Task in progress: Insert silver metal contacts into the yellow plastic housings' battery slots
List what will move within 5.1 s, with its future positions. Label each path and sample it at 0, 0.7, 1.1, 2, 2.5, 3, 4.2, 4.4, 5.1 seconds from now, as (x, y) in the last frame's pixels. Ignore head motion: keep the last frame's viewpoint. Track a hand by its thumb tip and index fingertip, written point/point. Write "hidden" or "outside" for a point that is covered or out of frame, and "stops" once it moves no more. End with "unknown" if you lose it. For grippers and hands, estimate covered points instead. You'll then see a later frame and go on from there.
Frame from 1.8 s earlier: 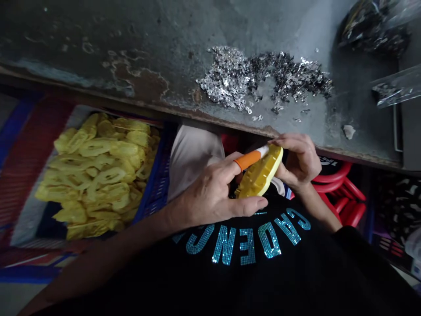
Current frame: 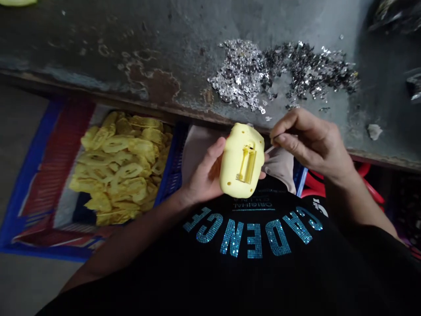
yellow plastic housing: (242, 161) (252, 181) (255, 182) (256, 173) (256, 163) (257, 151) (246, 149) (249, 157) (254, 172)
silver metal contact: (272, 143) (265, 173) (264, 169) hidden hidden hidden hidden hidden hidden
silver metal contact: hidden hidden hidden hidden hidden hidden (273, 127) (270, 143) (270, 159)
left hand: (236, 135)/(256, 143) (252, 162)/(267, 157) (259, 166)/(267, 159) (247, 153)/(262, 148) (254, 168)/(258, 154) (250, 151)/(248, 143) (233, 132)/(256, 132) (235, 141)/(259, 141) (243, 155)/(267, 152)
right hand: (275, 139)/(273, 139) (265, 175)/(262, 173) (262, 174)/(270, 166) (258, 171)/(263, 146) (262, 161)/(267, 136) (269, 141)/(268, 117) (276, 127)/(278, 131) (266, 148)/(268, 148) (277, 165)/(273, 164)

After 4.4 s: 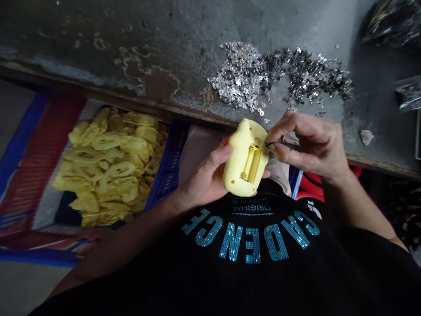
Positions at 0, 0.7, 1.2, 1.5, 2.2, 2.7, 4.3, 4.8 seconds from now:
yellow plastic housing: (246, 158) (251, 172) (252, 173) (252, 172) (256, 165) (201, 139) hidden hidden
silver metal contact: (267, 144) (267, 160) (263, 163) (260, 159) hidden hidden hidden hidden
left hand: (233, 141)/(256, 142) (241, 155)/(265, 154) (247, 157)/(272, 150) (249, 156)/(271, 147) (255, 179)/(252, 142) unknown
right hand: (263, 150)/(266, 149) (274, 166)/(270, 165) (270, 171)/(262, 168) (268, 171)/(261, 166) (256, 163)/(257, 131) (211, 131)/(188, 95) unknown

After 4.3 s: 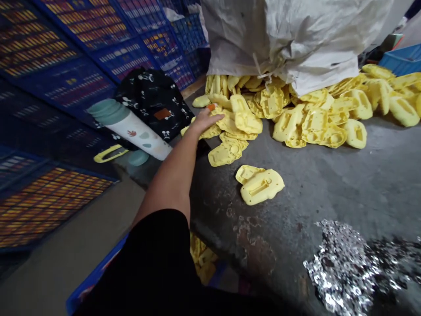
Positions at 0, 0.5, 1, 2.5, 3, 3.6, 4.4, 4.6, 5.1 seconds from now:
yellow plastic housing: (262, 187) (262, 187) (281, 219) outside outside outside outside outside outside

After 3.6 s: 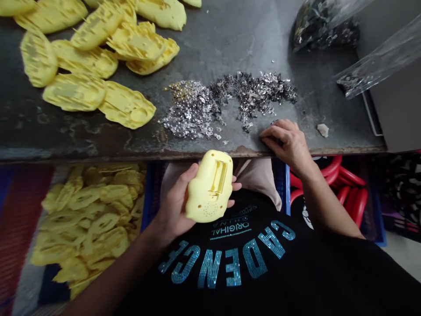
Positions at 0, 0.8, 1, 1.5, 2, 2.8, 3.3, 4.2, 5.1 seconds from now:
yellow plastic housing: (210, 186) (215, 185) (225, 184) (230, 195) stops
silver metal contact: hidden (262, 136) (247, 157) (232, 174) (237, 174) (237, 179) hidden hidden hidden
left hand: (200, 162)/(226, 165) (207, 160)/(232, 166) (210, 161)/(238, 165) (214, 169)/(245, 171) (222, 170)/(248, 169) (221, 175)/(241, 178) (220, 182)/(237, 173) (223, 192)/(232, 164) (225, 196)/(230, 161)
right hand: (263, 136)/(260, 137) (264, 140)/(263, 140) (249, 163)/(249, 160) (239, 182)/(233, 181) (244, 182)/(235, 180) (245, 184)/(233, 184) (236, 194)/(239, 173) (234, 193)/(240, 170) (235, 187)/(226, 175)

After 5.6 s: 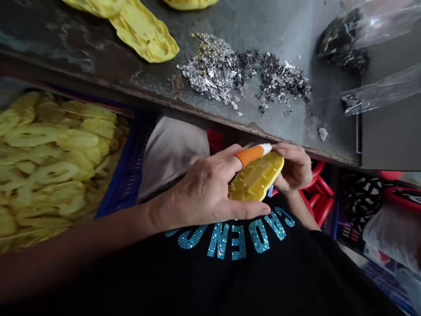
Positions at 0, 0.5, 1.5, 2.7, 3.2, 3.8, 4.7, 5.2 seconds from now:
yellow plastic housing: (257, 177) (256, 172) (256, 141) (198, 132) (213, 146) (230, 160) stops
silver metal contact: hidden hidden hidden hidden (246, 133) (242, 147) (240, 145) hidden
left hand: (267, 210)/(268, 155) (255, 203)/(270, 160) (213, 177)/(232, 140) (175, 119)/(208, 118) (197, 129)/(228, 134) (220, 146)/(243, 142) (217, 143)/(240, 143) (224, 162)/(228, 148)
right hand: (270, 175)/(275, 154) (269, 168)/(277, 149) (248, 159)/(241, 154) (246, 130)/(244, 134) (247, 133)/(249, 137) (240, 147)/(243, 152) (244, 149)/(238, 146) (233, 156)/(230, 130)

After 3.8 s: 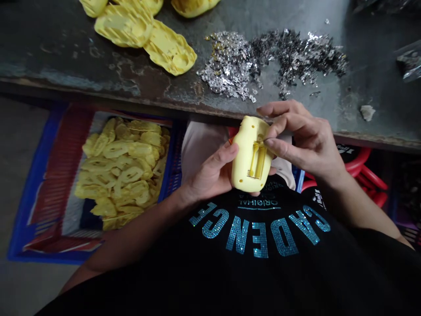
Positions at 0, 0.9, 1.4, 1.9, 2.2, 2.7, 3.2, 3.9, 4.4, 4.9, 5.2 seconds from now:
yellow plastic housing: (253, 154) (251, 155) (252, 156) (259, 146) (259, 147) (236, 133) (224, 128) (237, 136) (246, 149) stops
silver metal contact: hidden hidden hidden hidden hidden (277, 105) (277, 96) (255, 118) (255, 133) (256, 136) hidden
left hand: (242, 141)/(265, 134) (238, 139)/(262, 136) (248, 157)/(251, 143) (257, 153)/(251, 148) (254, 145)/(253, 132) (232, 122)/(241, 119) (207, 108)/(236, 118) (221, 110)/(251, 122) (232, 117)/(260, 131) (238, 126)/(260, 128) (239, 130)/(256, 127)
right hand: (262, 140)/(266, 146) (267, 142)/(260, 139) (256, 150)/(251, 124) (263, 143)/(264, 113) (265, 139)/(266, 110) (283, 105)/(281, 112) (280, 92)/(275, 92) (256, 119)/(256, 121) (257, 143)/(258, 141) (261, 143)/(252, 142) (266, 136)/(260, 130)

